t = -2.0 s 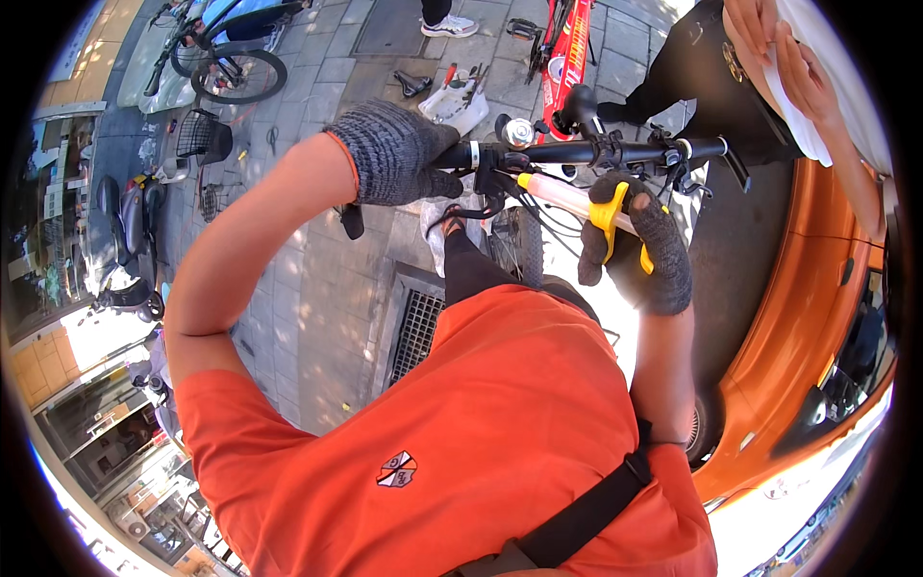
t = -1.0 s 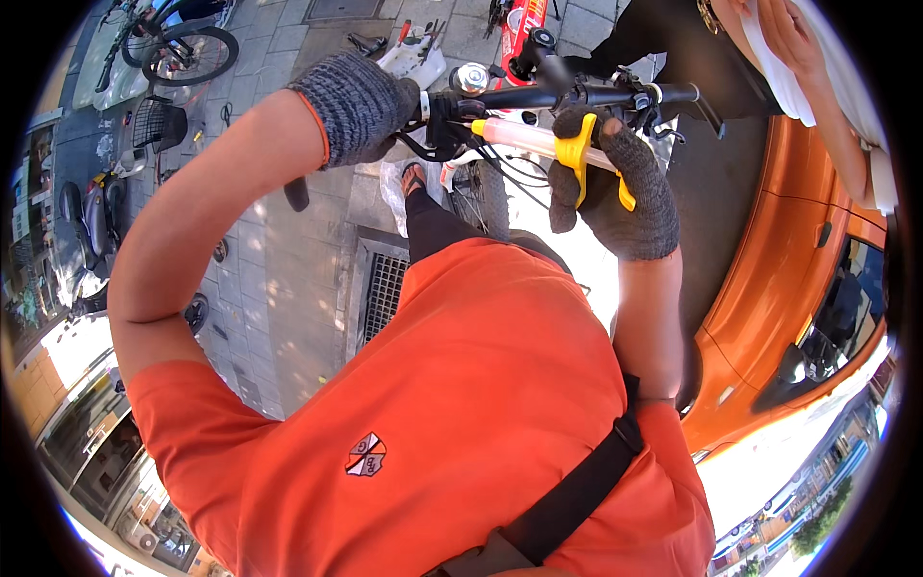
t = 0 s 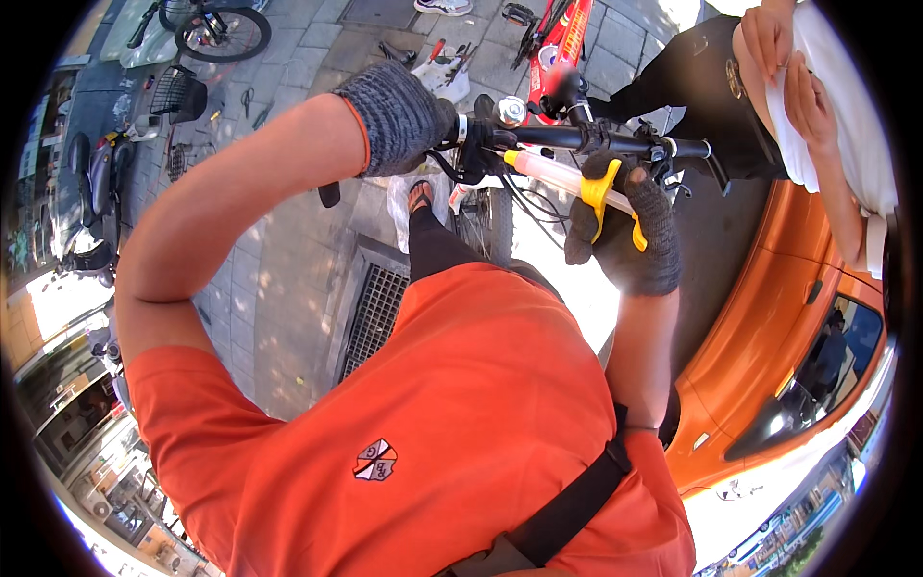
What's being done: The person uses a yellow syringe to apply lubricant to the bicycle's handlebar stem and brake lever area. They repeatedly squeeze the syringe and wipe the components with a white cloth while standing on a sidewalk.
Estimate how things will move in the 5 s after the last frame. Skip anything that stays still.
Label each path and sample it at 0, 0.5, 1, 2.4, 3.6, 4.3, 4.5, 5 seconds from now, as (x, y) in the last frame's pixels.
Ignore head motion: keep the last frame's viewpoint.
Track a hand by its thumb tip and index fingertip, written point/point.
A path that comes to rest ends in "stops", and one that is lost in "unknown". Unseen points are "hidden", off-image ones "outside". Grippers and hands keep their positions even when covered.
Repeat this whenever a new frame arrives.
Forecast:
syringe with yellow handles: (577, 182) (577, 185) (579, 183) (604, 215) (614, 225) (624, 234) stops
red bicycle with black handlebar: (560, 118) (558, 116) (552, 117) (562, 127) (564, 126) (569, 110) (561, 104) (547, 103)
left hand: (407, 150)/(420, 119) (417, 167)/(427, 121) (414, 140)/(428, 118) (441, 199)/(437, 142) (441, 210)/(427, 151) (446, 222)/(433, 155) (438, 189)/(440, 166) (446, 222)/(435, 181)
right hand: (647, 174)/(590, 168) (647, 180)/(592, 172) (656, 177)/(593, 166) (668, 206)/(611, 198) (685, 227)/(625, 214) (698, 240)/(637, 223) (707, 244)/(646, 225) (714, 238)/(653, 222)

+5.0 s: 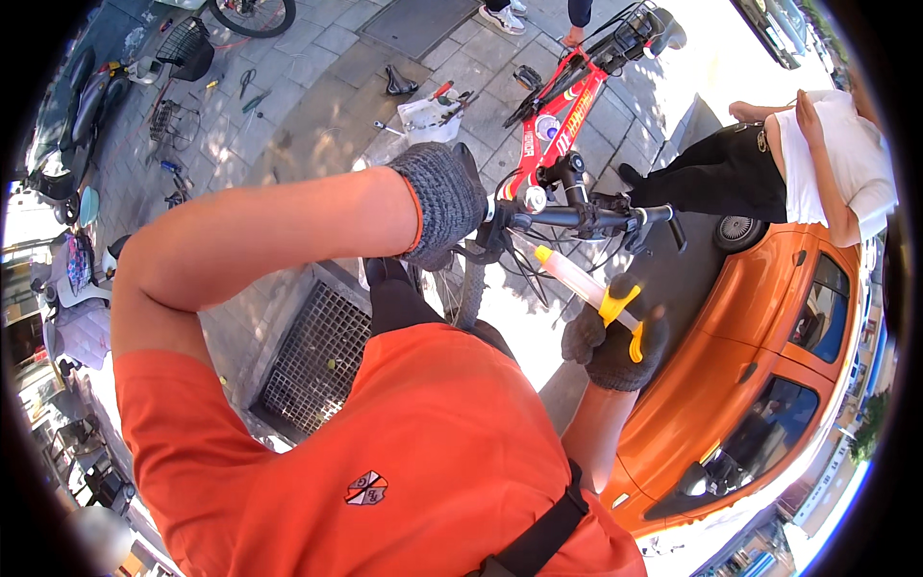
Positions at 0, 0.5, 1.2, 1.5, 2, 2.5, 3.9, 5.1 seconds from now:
syringe with yellow handles: (591, 291) (607, 296) (606, 297) (611, 306) (620, 309) (624, 309) (524, 254) (480, 172)
red bicycle with black handlebar: (548, 173) (554, 186) (560, 189) (556, 190) (555, 185) (559, 188) (524, 162) (522, 131)
left hand: (431, 257)/(429, 217) (445, 253)/(442, 212) (437, 242)/(444, 208) (448, 268)/(448, 228) (451, 284)/(437, 222) (447, 282)/(434, 215) (407, 99)/(443, 93) (470, 57)/(501, 70)
right hand: (667, 310)/(618, 291) (677, 316)/(632, 287) (674, 319)/(626, 295) (673, 326)/(627, 301) (677, 325)/(638, 303) (677, 326)/(640, 304) (617, 322)/(556, 264) (566, 250)/(510, 178)

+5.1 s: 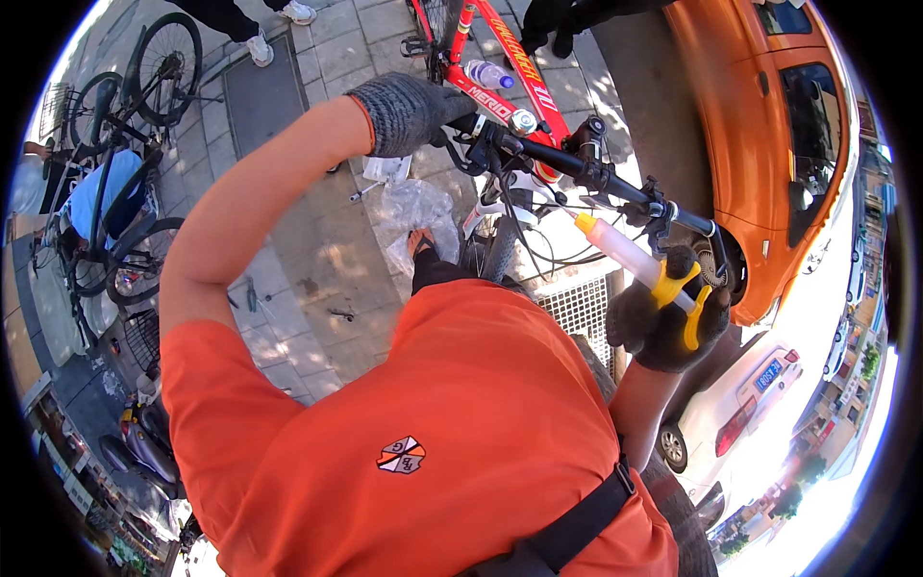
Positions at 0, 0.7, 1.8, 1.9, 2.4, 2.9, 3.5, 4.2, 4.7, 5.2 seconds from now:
syringe with yellow handles: (645, 268) (641, 270) (616, 245) (613, 246) (584, 219) (600, 204) (599, 201) (600, 210) (600, 211) (595, 163)
red bicycle with black handlebar: (545, 137) (552, 141) (548, 131) (546, 129) (550, 127) (544, 115) stops
left hand: (429, 117)/(463, 99) (442, 130)/(457, 91) (438, 89)/(455, 76) (437, 89)/(457, 72) (444, 86)/(467, 66) (450, 74)/(478, 53) (452, 66)/(469, 54) (441, 80)/(475, 53) (444, 81)/(468, 58) (439, 87)/(471, 62)
right hand: (735, 293)/(673, 265) (735, 295)/(671, 266) (703, 269)/(637, 243) (702, 265)/(635, 241) (687, 244)/(616, 213) (703, 237)/(629, 184) (704, 236)/(634, 183) (708, 244)/(635, 196) (703, 245)/(636, 201) (696, 181)/(623, 151)

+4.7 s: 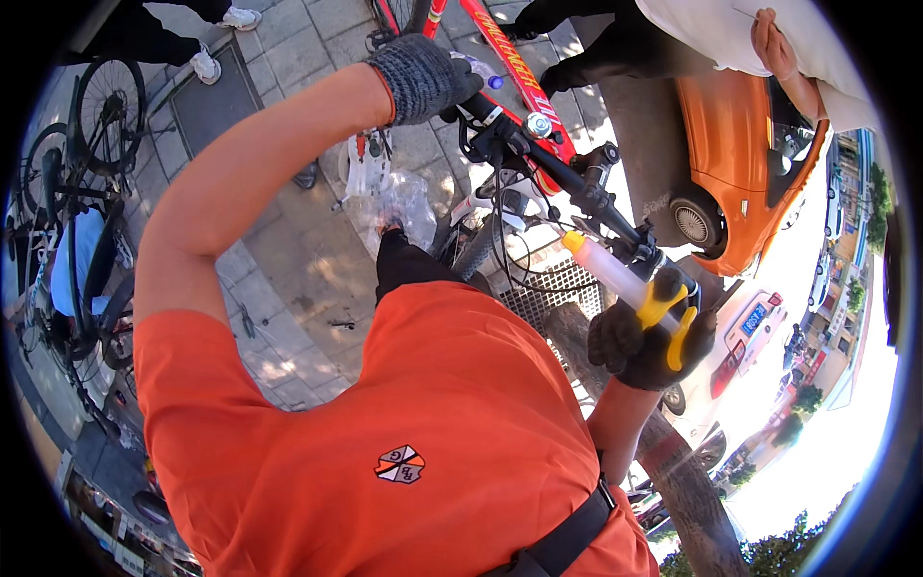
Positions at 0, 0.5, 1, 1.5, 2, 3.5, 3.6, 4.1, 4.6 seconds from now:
syringe with yellow handles: (630, 287) (630, 246) (578, 188) (567, 177) (563, 175) (559, 175) (559, 175) (562, 181) (567, 186)
right hand: (714, 320)/(663, 283) (718, 273)/(657, 238) (647, 199)/(596, 181) (628, 179)/(581, 169) (620, 172)/(574, 165) (614, 174)/(572, 166) (614, 174)/(572, 166) (625, 187)/(578, 172) (626, 195)/(580, 178)

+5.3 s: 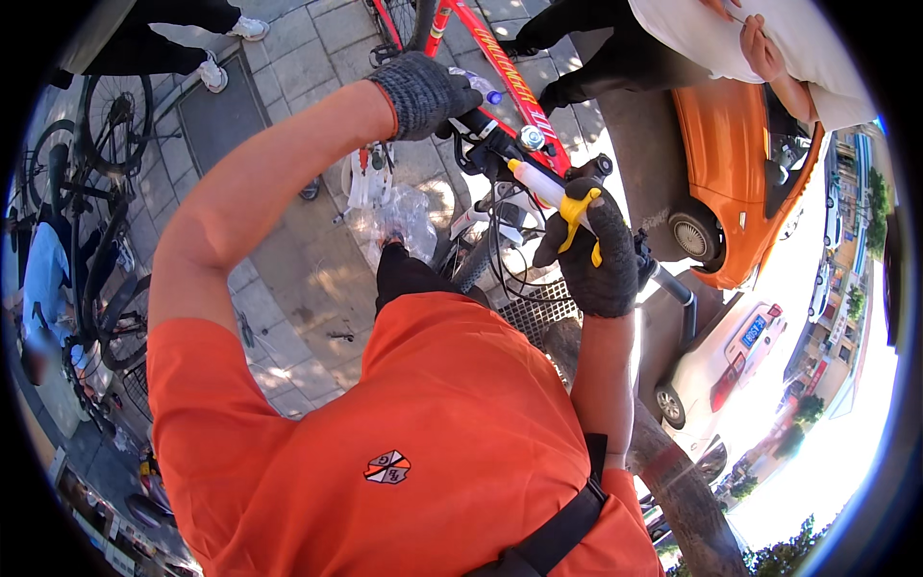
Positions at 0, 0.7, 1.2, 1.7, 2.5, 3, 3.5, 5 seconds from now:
syringe with yellow handles: (557, 196) (558, 200) (556, 200) (558, 203) (582, 217) (592, 221) (597, 222) (625, 246)
left hand: (434, 121)/(463, 97) (434, 121)/(464, 96) (435, 120)/(464, 96) (428, 132)/(465, 97) (428, 140)/(466, 95) (439, 133)/(466, 87) (436, 131)/(465, 95) (435, 151)/(446, 131)
right hand: (603, 206)/(569, 189) (591, 228)/(564, 187) (590, 228)/(565, 190) (587, 238)/(566, 192) (622, 261)/(604, 210) (632, 266)/(616, 218) (637, 265)/(623, 220) (662, 275)/(642, 235)

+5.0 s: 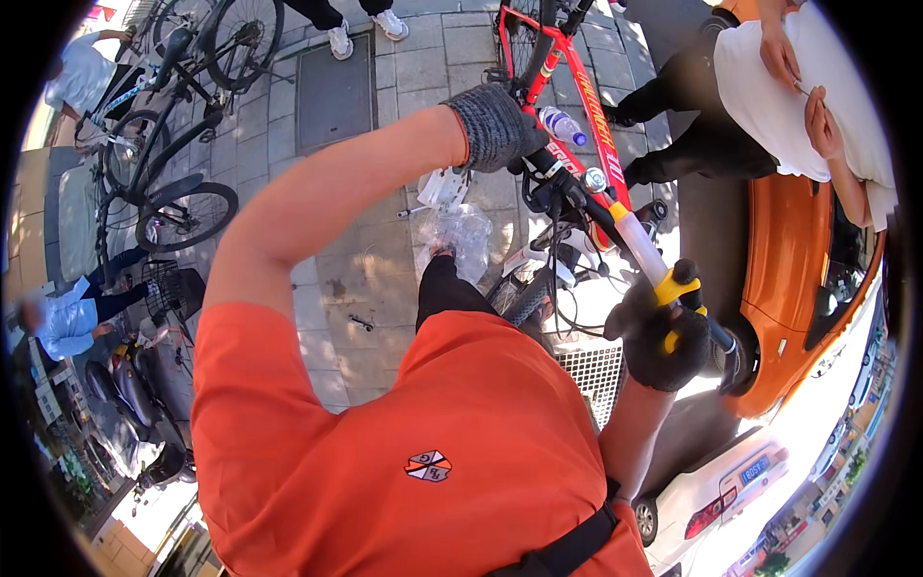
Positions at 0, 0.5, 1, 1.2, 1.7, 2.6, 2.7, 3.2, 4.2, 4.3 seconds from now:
syringe with yellow handles: (655, 267) (676, 315) (685, 319) (698, 315) (726, 326) (703, 317) (700, 317) (703, 314) (713, 282) (716, 275)
red bicycle with black handlebar: (594, 185) (607, 217) (599, 215) (605, 213) (615, 220) (602, 223) (603, 222) (601, 205) stops
left hand: (507, 151)/(522, 138) (507, 222)/(507, 190) (520, 231)/(524, 211) (517, 240)/(520, 215) (519, 247)/(515, 216) (533, 258)/(537, 218) (540, 265)/(537, 218) (520, 234)/(524, 209) stops
right hand: (686, 307)/(674, 260) (713, 348)/(702, 314) (714, 345)/(707, 312) (727, 339)/(718, 306) (750, 342)/(739, 316) (733, 341)/(727, 308) (732, 341)/(725, 306) (734, 335)/(725, 303) (741, 305)/(734, 271) (744, 298)/(737, 265)

